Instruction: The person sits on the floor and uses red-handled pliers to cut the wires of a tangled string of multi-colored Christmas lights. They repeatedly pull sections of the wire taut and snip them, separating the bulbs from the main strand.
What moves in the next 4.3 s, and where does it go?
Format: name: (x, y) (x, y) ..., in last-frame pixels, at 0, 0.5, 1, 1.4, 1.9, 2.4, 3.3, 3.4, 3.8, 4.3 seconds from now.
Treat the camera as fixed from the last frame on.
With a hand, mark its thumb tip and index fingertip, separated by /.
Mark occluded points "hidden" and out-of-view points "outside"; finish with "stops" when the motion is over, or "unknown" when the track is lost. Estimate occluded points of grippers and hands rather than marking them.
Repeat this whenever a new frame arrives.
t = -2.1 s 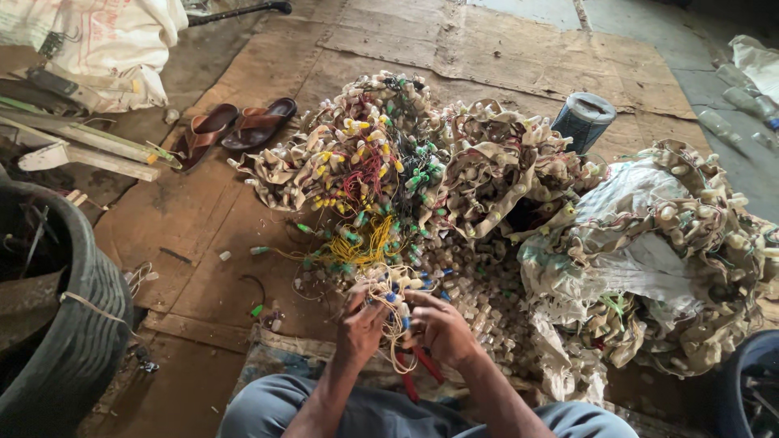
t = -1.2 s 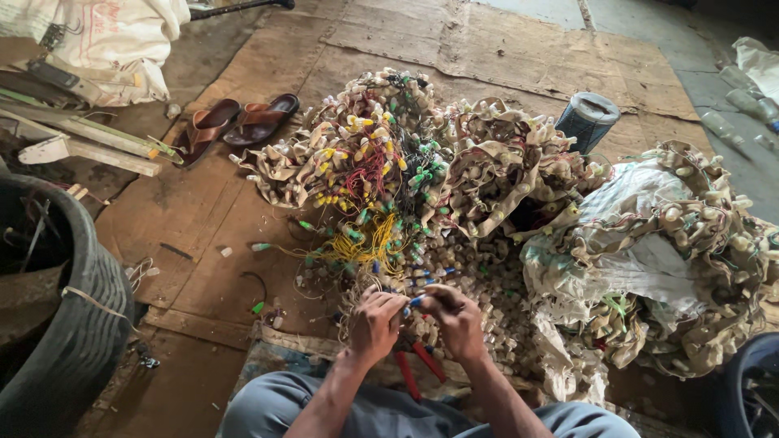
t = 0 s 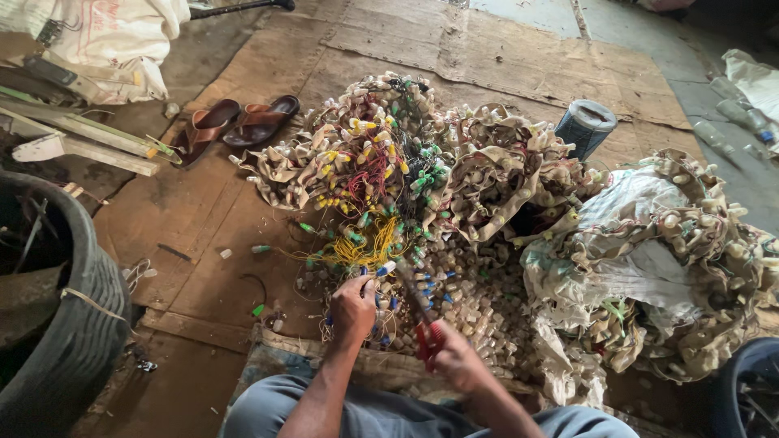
red-handled pliers: (422, 321) (408, 328) (406, 329) (407, 326) (415, 323) (408, 324) (408, 336) (411, 337) (423, 336) (424, 338)
left hand: (370, 281)/(368, 276) (372, 286)/(371, 280) (378, 290)/(374, 281) (378, 287)/(377, 280) (361, 277)/(358, 271) (370, 306)/(371, 283) (372, 299)/(377, 268) (371, 295)/(380, 270) (368, 300)/(381, 273) (368, 301)/(388, 282)
right hand: (433, 358)/(419, 335) (430, 363)/(415, 347) (427, 362)/(412, 348) (398, 343)/(406, 344) (413, 334)/(411, 338) (408, 340)/(404, 342) (410, 360)/(404, 338) (414, 359)/(408, 338) (424, 357)/(420, 342) (426, 355)/(422, 343)

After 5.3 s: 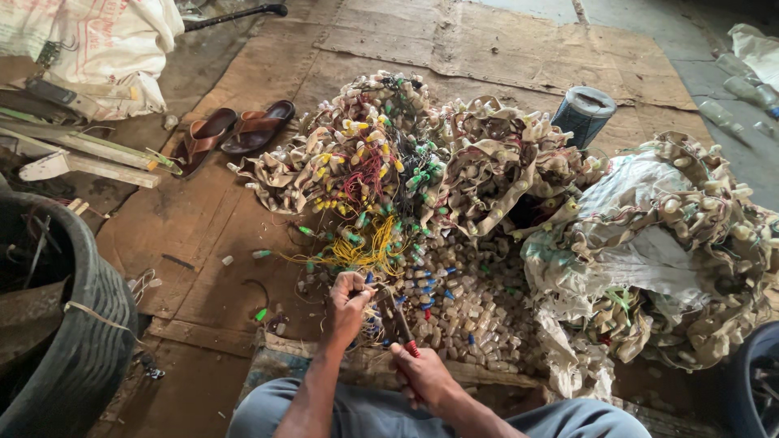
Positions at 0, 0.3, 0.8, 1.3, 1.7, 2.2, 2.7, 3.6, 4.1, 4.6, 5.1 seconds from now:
red-handled pliers: (403, 338) (434, 314) (423, 335) (399, 359) (408, 342) (407, 309) (434, 297) (430, 328) (400, 344) (406, 344) (405, 340)
tangled white light string with blue bulbs: (363, 314) (358, 314) (352, 305) (358, 306) (356, 310) (366, 318) (370, 327) (354, 311) (340, 315) (347, 312) (347, 310)
left hand: (367, 292)/(363, 286) (354, 284)/(356, 280) (365, 324)/(366, 317) (344, 276)/(335, 268) (371, 302)/(365, 287) (383, 328)/(387, 323) (382, 318)/(365, 300) (380, 292)/(380, 289) (367, 296)/(366, 294) (367, 305)/(371, 302) (365, 308)/(372, 303)
right hand: (394, 346)/(396, 368) (426, 318)/(426, 336) (413, 346)/(410, 347) (402, 369)/(404, 373) (405, 360)/(410, 364) (389, 321)/(400, 306) (416, 303)/(430, 296) (427, 346)/(434, 333) (409, 375)/(404, 354) (417, 369)/(408, 347) (412, 364)/(413, 345)

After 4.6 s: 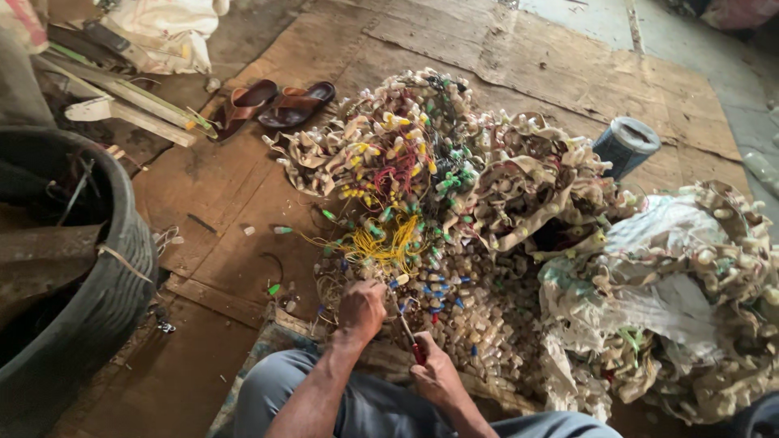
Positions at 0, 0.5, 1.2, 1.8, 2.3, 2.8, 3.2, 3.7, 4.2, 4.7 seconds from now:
red-handled pliers: (411, 339) (411, 335) (426, 332) (407, 342) (410, 346) (408, 351) (418, 337) (425, 337) (417, 339) (414, 341)
left hand: (378, 295)/(383, 293) (377, 298)/(384, 295) (379, 271)/(376, 262) (365, 268)/(369, 263) (381, 304)/(383, 292) (399, 298)/(397, 297) (392, 292)/(391, 294) (390, 289)/(390, 284) (386, 287)/(388, 289) (382, 313)/(384, 300)
right hand: (418, 366)/(413, 343) (414, 360)/(417, 342) (415, 336)/(416, 347) (403, 337)/(414, 325) (431, 301)/(425, 309) (414, 349)/(419, 346) (415, 346)/(415, 349) (426, 374)/(426, 360) (420, 373)/(417, 359) (421, 374)/(418, 364)

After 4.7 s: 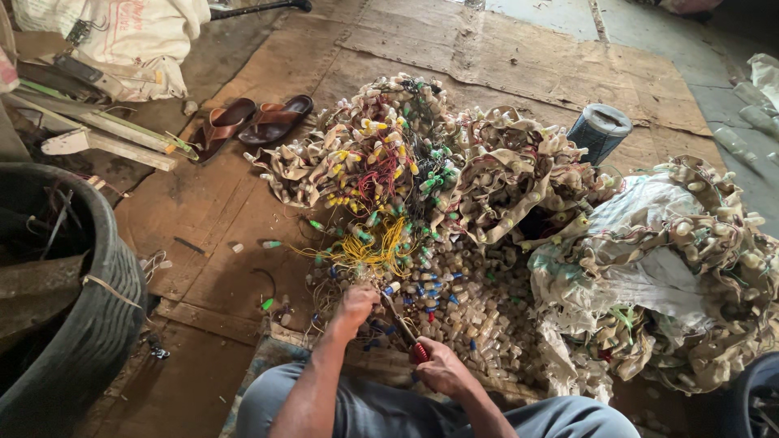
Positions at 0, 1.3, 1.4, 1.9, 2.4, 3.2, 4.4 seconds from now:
red-handled pliers: (409, 338) (416, 335) (415, 334) (413, 355) (413, 355) (413, 349) (407, 343)
left hand: (376, 314)/(377, 302) (352, 316)/(351, 312) (365, 285)/(362, 287) (366, 287)/(359, 274) (360, 302)/(365, 301) (389, 293)/(387, 291) (381, 291)/(375, 274)
right hand: (418, 370)/(415, 360) (409, 343)/(414, 352) (410, 346)/(415, 349) (385, 323)/(389, 298) (404, 298)/(402, 293) (412, 354)/(426, 350) (413, 381)/(409, 366)

